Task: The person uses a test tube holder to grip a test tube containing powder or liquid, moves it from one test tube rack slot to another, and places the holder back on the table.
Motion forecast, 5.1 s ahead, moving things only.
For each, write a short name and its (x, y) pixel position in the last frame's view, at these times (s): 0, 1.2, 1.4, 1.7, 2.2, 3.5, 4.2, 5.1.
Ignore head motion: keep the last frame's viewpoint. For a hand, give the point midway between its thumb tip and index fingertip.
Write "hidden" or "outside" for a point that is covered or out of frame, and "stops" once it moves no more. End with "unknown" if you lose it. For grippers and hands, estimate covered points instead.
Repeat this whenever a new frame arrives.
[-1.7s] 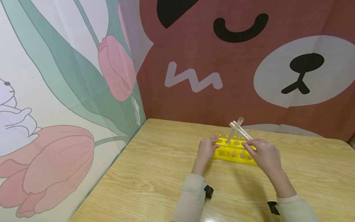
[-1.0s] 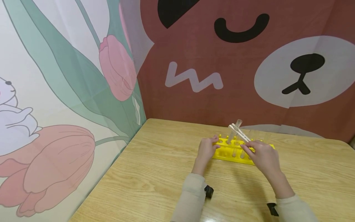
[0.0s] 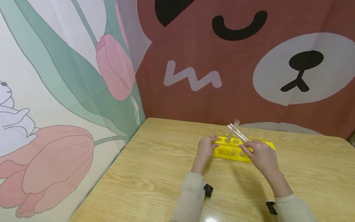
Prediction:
wooden test tube holder clamp: (242, 136) (240, 139) (240, 139) (239, 140) stops
clear test tube with powder: (232, 133) (230, 136) (230, 136) (230, 137) (229, 139) (228, 141) stops

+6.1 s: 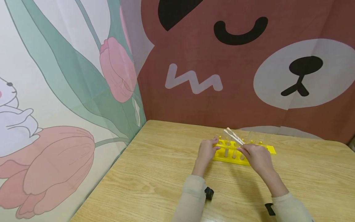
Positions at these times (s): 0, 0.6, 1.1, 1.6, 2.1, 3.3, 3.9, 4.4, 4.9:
wooden test tube holder clamp: (238, 140) (239, 138) (239, 138) (240, 137) (241, 137) (243, 138) (244, 139) (246, 143) (247, 146)
right hand: (241, 151) (242, 150) (242, 149) (241, 148) (241, 148) (248, 151) (248, 153) (247, 153) (250, 154)

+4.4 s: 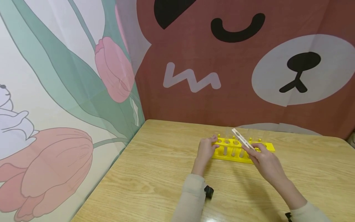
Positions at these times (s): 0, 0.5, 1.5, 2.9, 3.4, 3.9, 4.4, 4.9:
wooden test tube holder clamp: (245, 141) (246, 144) (253, 148) (261, 159) (263, 161) (264, 164) (266, 168) (267, 171)
right hand: (245, 151) (248, 152) (256, 158) (263, 169) (265, 172) (262, 174) (268, 180) (270, 185)

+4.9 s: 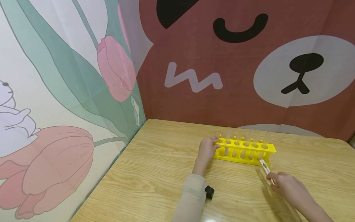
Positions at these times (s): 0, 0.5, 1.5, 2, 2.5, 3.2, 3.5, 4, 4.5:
wooden test tube holder clamp: (268, 172) (270, 177) (270, 182) (271, 183) stops
right hand: (271, 186) (273, 189) (276, 194) (277, 196) (277, 197) (278, 198) (278, 197) (276, 196) (273, 196)

